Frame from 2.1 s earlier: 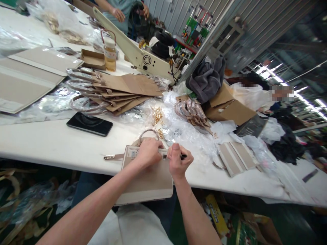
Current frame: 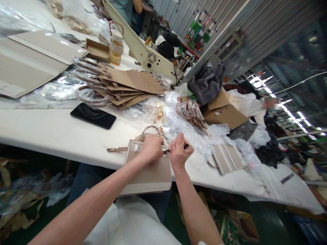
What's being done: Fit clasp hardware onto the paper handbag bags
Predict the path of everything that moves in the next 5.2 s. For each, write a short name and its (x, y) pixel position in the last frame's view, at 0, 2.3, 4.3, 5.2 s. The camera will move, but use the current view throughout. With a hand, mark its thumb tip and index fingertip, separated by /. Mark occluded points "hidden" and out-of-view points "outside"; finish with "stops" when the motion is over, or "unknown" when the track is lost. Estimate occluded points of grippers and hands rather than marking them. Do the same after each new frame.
beige handbag panel with handles: (148, 170) (142, 172) (142, 174) (147, 170)
black hand tool: (176, 148) (145, 143) hidden (190, 161)
left hand: (160, 149)/(162, 147) (128, 149)/(131, 149) (131, 149)/(133, 145) (133, 149)/(133, 143)
right hand: (179, 132)/(175, 146) (148, 126)/(145, 144) unknown

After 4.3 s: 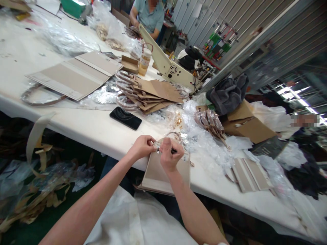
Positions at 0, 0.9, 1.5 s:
beige handbag panel with handles: (165, 173) (169, 171) (172, 170)

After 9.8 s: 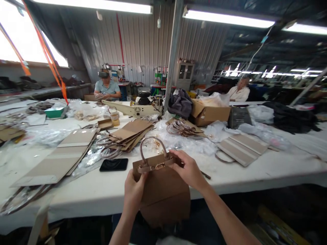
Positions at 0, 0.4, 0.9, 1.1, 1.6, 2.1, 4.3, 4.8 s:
brown handbag panel with handles and straps: (162, 191) (164, 190) (165, 187) (164, 185) (166, 185) (167, 188) hidden (162, 179)
left hand: (148, 171)/(143, 167) (147, 176)/(140, 169) (148, 169)/(143, 167) (148, 169)/(144, 169) (152, 169)/(149, 167) (152, 172)/(149, 175) unknown
right hand: (170, 163)/(169, 150) (173, 171)/(170, 163) (168, 164)/(169, 158) (170, 163)/(170, 157) (170, 163)/(171, 157) (169, 165)/(168, 159) (140, 110)/(140, 107) (158, 189)/(151, 191)

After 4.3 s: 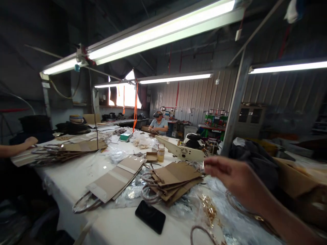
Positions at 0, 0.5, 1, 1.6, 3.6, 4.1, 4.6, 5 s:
right hand: (205, 168)/(203, 163) outside outside outside unknown

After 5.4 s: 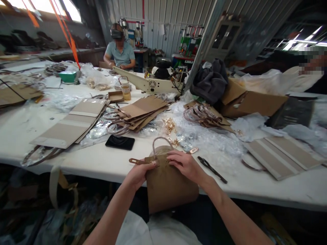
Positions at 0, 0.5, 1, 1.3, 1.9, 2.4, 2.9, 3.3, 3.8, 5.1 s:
right hand: (172, 161)/(166, 160) (172, 161)/(165, 159) (172, 161)/(167, 160) (172, 161)/(167, 160) (169, 161)/(167, 162) (169, 162)/(166, 164) (168, 163)/(166, 167) (168, 163)/(168, 168) (167, 164)/(169, 168) (172, 160)/(171, 145)

